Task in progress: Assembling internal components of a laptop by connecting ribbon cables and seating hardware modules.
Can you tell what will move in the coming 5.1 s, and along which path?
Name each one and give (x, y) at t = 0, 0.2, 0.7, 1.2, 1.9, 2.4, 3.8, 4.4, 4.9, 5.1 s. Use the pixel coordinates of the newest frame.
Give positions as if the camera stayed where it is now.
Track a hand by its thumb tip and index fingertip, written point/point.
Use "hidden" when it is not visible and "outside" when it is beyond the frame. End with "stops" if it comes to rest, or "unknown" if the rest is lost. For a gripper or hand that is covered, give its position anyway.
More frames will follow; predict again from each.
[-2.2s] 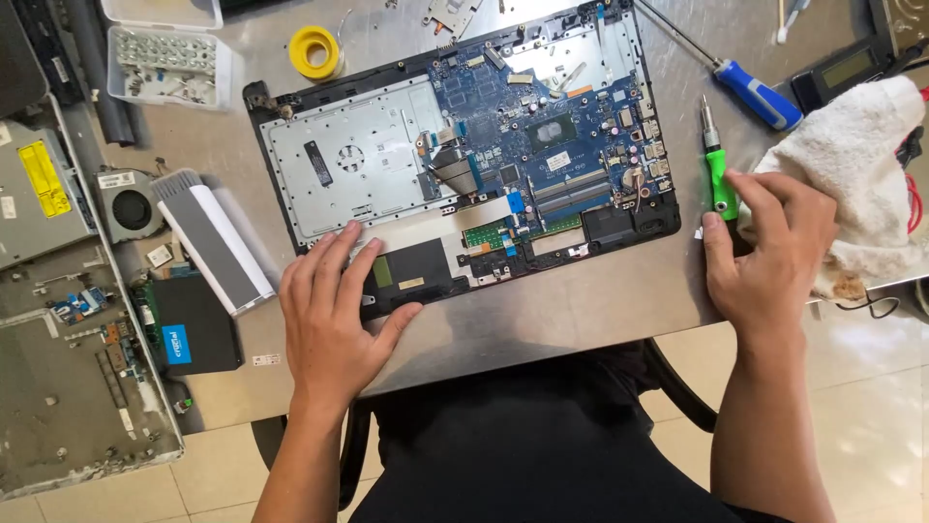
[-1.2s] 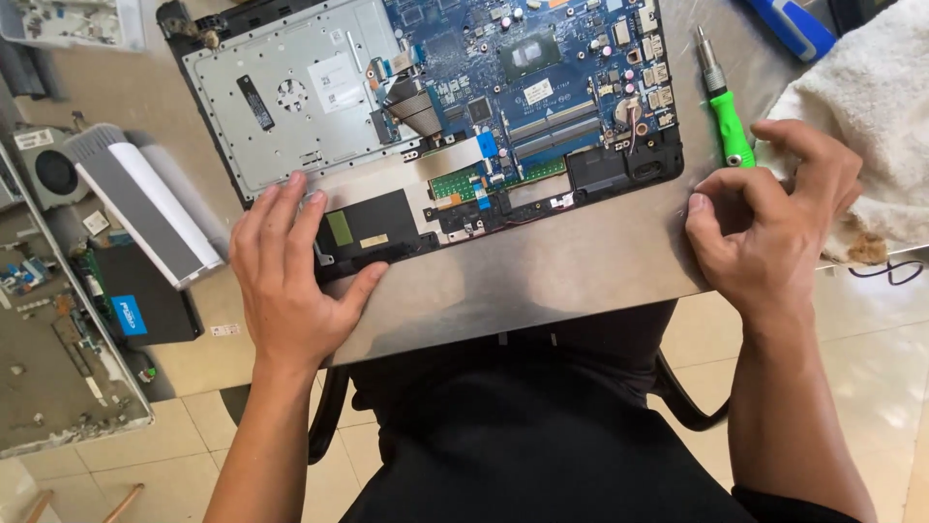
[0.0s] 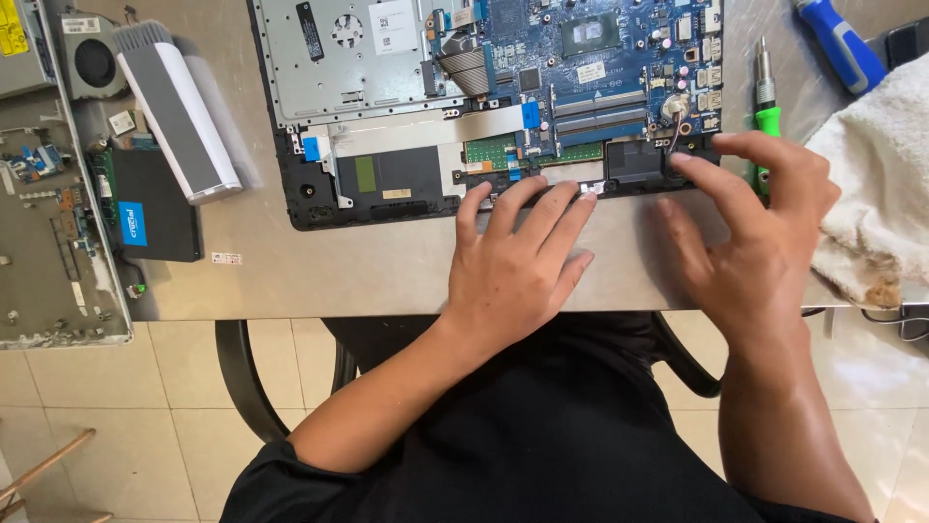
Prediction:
left hand: (586, 246)/(587, 198) (591, 251)/(590, 198) (589, 255)/(591, 200) (591, 255)/(577, 195) (594, 249)/(593, 199) (595, 252)/(600, 198) (587, 258)/(570, 198) (589, 248)/(576, 194) (578, 248)/(560, 199) (574, 244)/(559, 206)
right hand: (661, 193)/(675, 157) (710, 128)/(735, 84) (677, 93)/(677, 93) (800, 89)/(843, 27) (627, 186)/(623, 177) (681, 171)/(682, 162) (761, 163)/(791, 132) (599, 212)/(596, 203) (592, 220)/(595, 200) (588, 221)/(593, 199)

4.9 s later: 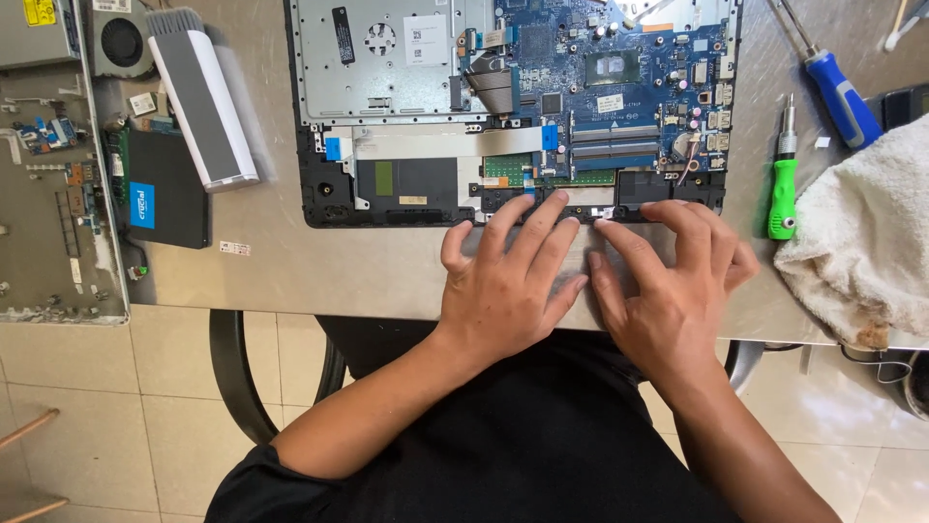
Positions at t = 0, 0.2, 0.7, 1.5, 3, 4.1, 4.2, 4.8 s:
left hand: (583, 269)/(570, 221) (579, 265)/(568, 227) (579, 266)/(574, 222) (549, 267)/(535, 218) (546, 274)/(540, 225) (537, 260)/(531, 230) (536, 262)/(530, 227) (531, 259)/(517, 224)
right hand: (598, 243)/(603, 225) (595, 244)/(601, 224) (597, 238)/(596, 223) (580, 247)/(589, 227) (571, 259)/(574, 233) (560, 250)/(557, 228) (563, 252)/(556, 228) (554, 244)/(547, 224)

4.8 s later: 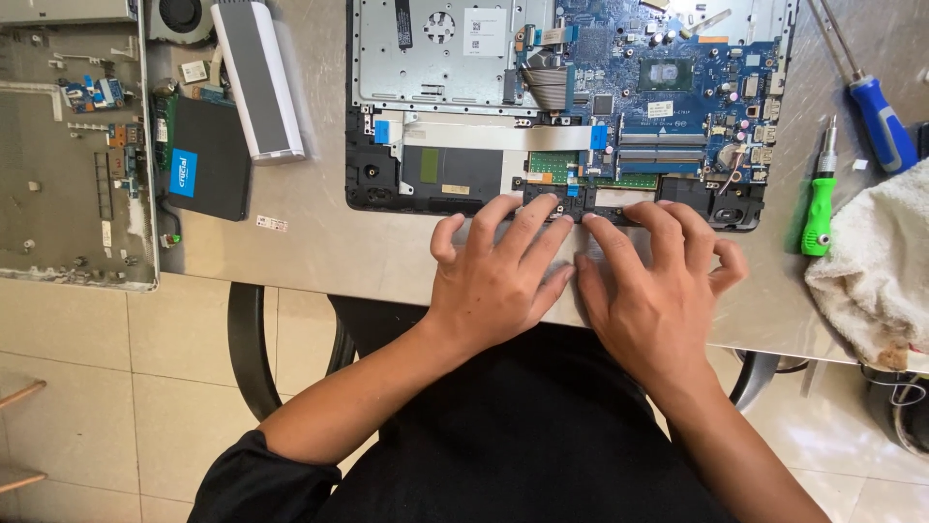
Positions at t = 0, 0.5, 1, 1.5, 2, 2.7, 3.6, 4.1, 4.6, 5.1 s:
left hand: (571, 255)/(561, 219) (552, 267)/(544, 219) (552, 270)/(559, 223) (552, 271)/(559, 220) (552, 269)/(559, 218) (554, 273)/(562, 221) (604, 279)/(610, 228) (684, 270)/(701, 217) (670, 268)/(697, 218) (411, 187)/(371, 128)
right hand: (594, 242)/(590, 221) (565, 273)/(590, 220) (566, 274)/(587, 219) (564, 269)/(587, 220) (566, 268)/(587, 221) (568, 270)/(596, 220) (767, 236)/(789, 212) (755, 210)/(772, 200) (747, 216)/(772, 196) (722, 214)/(761, 162)

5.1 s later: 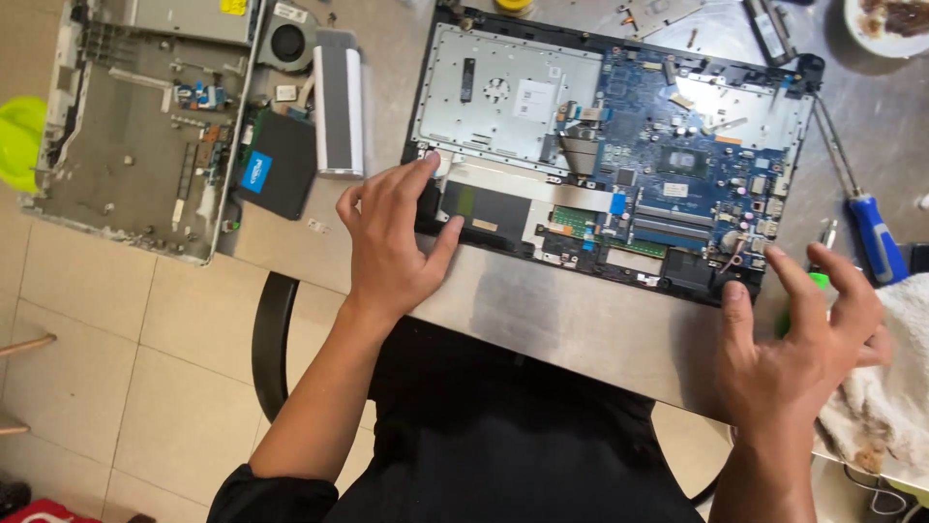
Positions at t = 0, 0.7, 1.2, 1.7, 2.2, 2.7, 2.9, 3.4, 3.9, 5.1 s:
left hand: (456, 216)/(434, 161) (415, 236)/(401, 187) (404, 228)/(379, 176) (394, 230)/(365, 174) (407, 232)/(383, 181) (426, 213)/(396, 155) (478, 194)/(450, 119) (584, 199)/(596, 124) (594, 237)/(645, 154) (607, 232)/(652, 167)
right hand: (730, 291)/(769, 251) (638, 255)/(655, 236) (505, 267)/(504, 229) (556, 240)/(567, 255) unknown

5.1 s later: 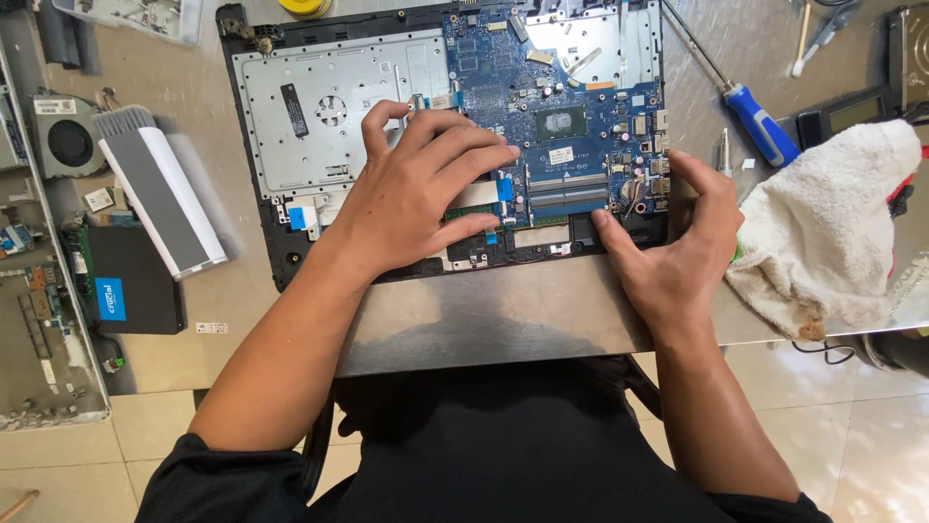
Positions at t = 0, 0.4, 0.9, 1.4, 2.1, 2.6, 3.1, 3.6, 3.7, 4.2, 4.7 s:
white ribbon cable with blue ends: (473, 195) (473, 195) (463, 196) (468, 198) (451, 200) (424, 215) (415, 208) (411, 208) (409, 207) (412, 206) (417, 204)
left hand: (499, 224)/(512, 151) (494, 196)/(504, 138) (477, 190)/(479, 169) (478, 196)/(479, 182) (460, 187)/(490, 170) (473, 205)/(452, 197) (454, 200)/(438, 191) (440, 196)/(431, 191) (438, 196)/(430, 192) (438, 193)/(430, 191) (448, 205)/(438, 184)
right hand: (604, 209)/(676, 157) (607, 209)/(678, 154) (610, 206)/(675, 155) (608, 205)/(672, 156) (610, 206)/(677, 159) (592, 216)/(660, 123) (579, 231)/(544, 76) (571, 229)/(548, 88) (569, 232)/(547, 94) (568, 227)/(547, 107) (576, 225)/(552, 106)

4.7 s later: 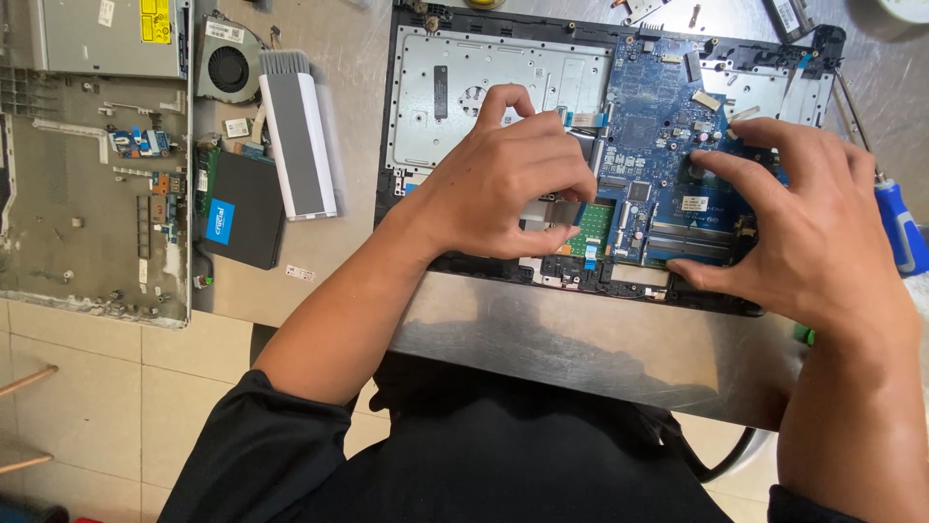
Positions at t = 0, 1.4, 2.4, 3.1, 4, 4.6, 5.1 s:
wide dark ribbon cable: (588, 150) (572, 174) (565, 154) (569, 159) (571, 167) stops
blue laptop motherboard: (695, 169) (693, 170) (670, 162) stops
left hand: (576, 223)/(579, 201) (574, 180)/(588, 162) (568, 180)/(567, 161) (570, 177)/(564, 168) (578, 173)/(579, 155) stops
right hand: (682, 274)/(702, 153) (672, 275)/(694, 154) (614, 168)/(589, 151) (621, 158)/(610, 145) (603, 186)/(609, 149) (603, 183)/(621, 161) (608, 187)/(642, 130)

